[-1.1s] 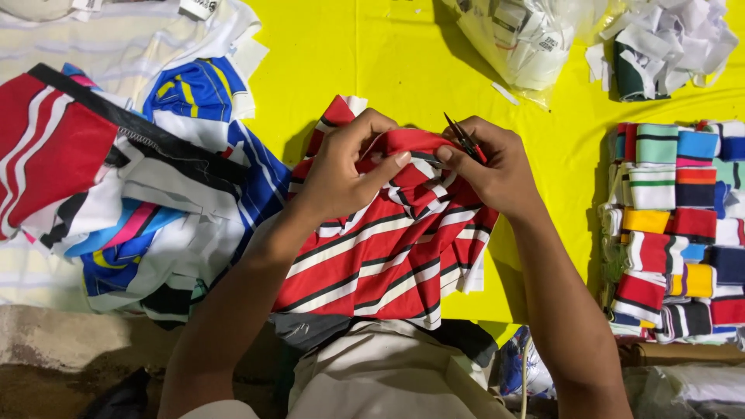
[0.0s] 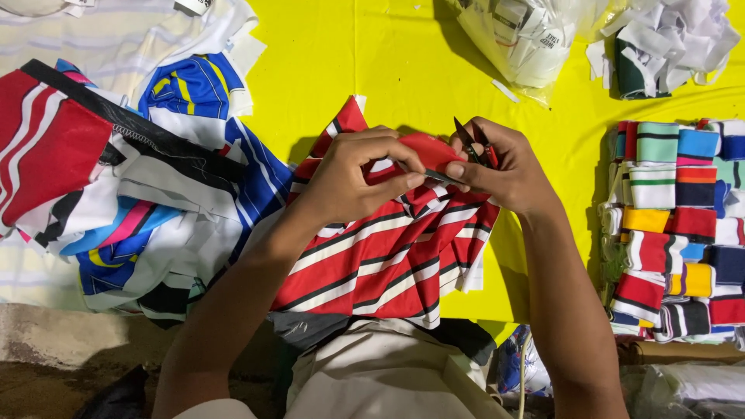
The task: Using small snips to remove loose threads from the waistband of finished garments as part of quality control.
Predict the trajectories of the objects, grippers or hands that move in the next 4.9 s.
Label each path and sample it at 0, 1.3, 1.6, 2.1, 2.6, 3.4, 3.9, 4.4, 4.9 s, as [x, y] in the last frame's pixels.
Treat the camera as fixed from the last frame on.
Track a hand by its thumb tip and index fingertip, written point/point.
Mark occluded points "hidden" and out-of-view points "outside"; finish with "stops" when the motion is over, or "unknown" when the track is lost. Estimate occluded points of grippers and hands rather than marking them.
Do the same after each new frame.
small thread snips: [477, 144] [449, 159] [451, 158] [449, 158] [449, 158] [453, 159] stops
left hand: [420, 178]/[428, 172] [412, 153]/[420, 140] [415, 157]/[423, 141] [420, 160]/[430, 143] [421, 160]/[431, 143] [415, 158]/[427, 142] [417, 163]/[431, 145] [421, 167]/[435, 149] [422, 170]/[437, 150]
right hand: [448, 166]/[450, 155] [443, 166]/[425, 142] [447, 162]/[424, 141] [447, 158]/[424, 144] [443, 158]/[422, 146] [449, 165]/[430, 149] [449, 162]/[430, 152] [442, 166]/[432, 162] [445, 165]/[439, 165]

